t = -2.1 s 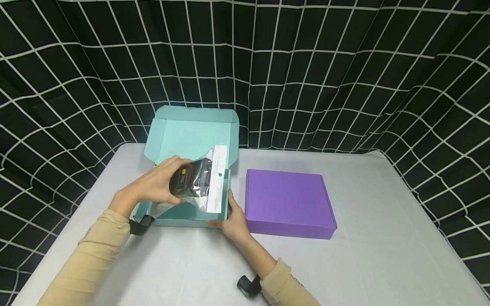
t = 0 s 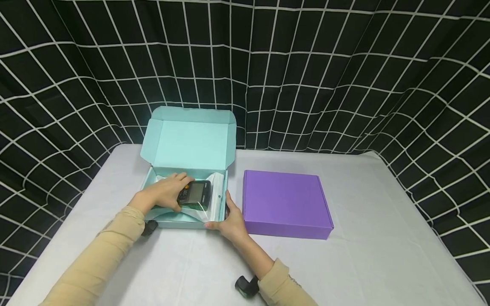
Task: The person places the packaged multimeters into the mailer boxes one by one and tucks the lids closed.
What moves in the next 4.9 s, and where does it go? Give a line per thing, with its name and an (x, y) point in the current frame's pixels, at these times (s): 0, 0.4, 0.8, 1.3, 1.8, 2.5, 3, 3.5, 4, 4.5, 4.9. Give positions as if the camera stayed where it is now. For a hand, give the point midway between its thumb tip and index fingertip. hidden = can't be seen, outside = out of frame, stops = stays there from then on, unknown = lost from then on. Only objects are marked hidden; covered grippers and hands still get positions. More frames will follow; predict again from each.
multimeter in plastic bag: (187, 193) (189, 196) (188, 196) (186, 198) (173, 202) stops
teal mailer box: (187, 173) (187, 173) (187, 173) (187, 173) (187, 173) (185, 174) (179, 180) (179, 185) (179, 187) (179, 189) (178, 195)
left hand: (191, 195) (193, 198) (194, 199) (193, 197) (141, 143) (143, 150) (140, 162) (141, 168) (119, 160) (127, 157) (126, 170)

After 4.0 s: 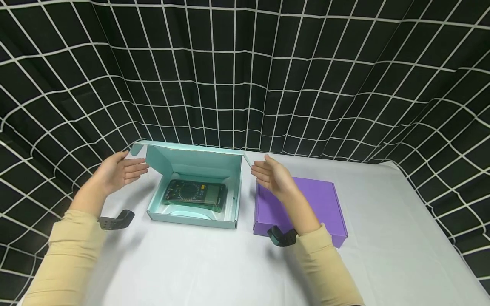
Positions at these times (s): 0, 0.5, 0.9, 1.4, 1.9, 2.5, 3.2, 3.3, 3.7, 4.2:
teal mailer box: (196, 184) (196, 187) (195, 192) (194, 194) (195, 195) (195, 195) stops
left hand: (141, 156) (150, 153) (148, 165) (147, 178) (143, 180) (137, 192) (143, 210) (145, 211) (145, 213) (147, 214)
right hand: (265, 161) (256, 160) (255, 172) (251, 182) (249, 190) (245, 203) (240, 221) (240, 222) (239, 230) (239, 231)

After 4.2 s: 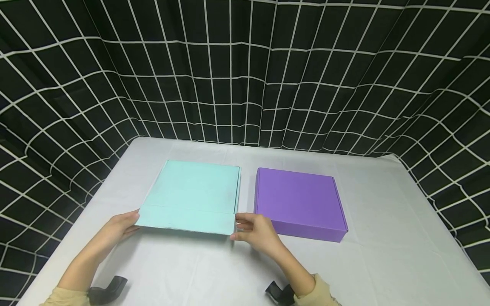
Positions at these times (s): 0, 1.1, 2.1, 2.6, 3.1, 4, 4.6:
left hand: (145, 212) (148, 213) (153, 215) stops
right hand: (237, 227) (238, 228) (238, 219) stops

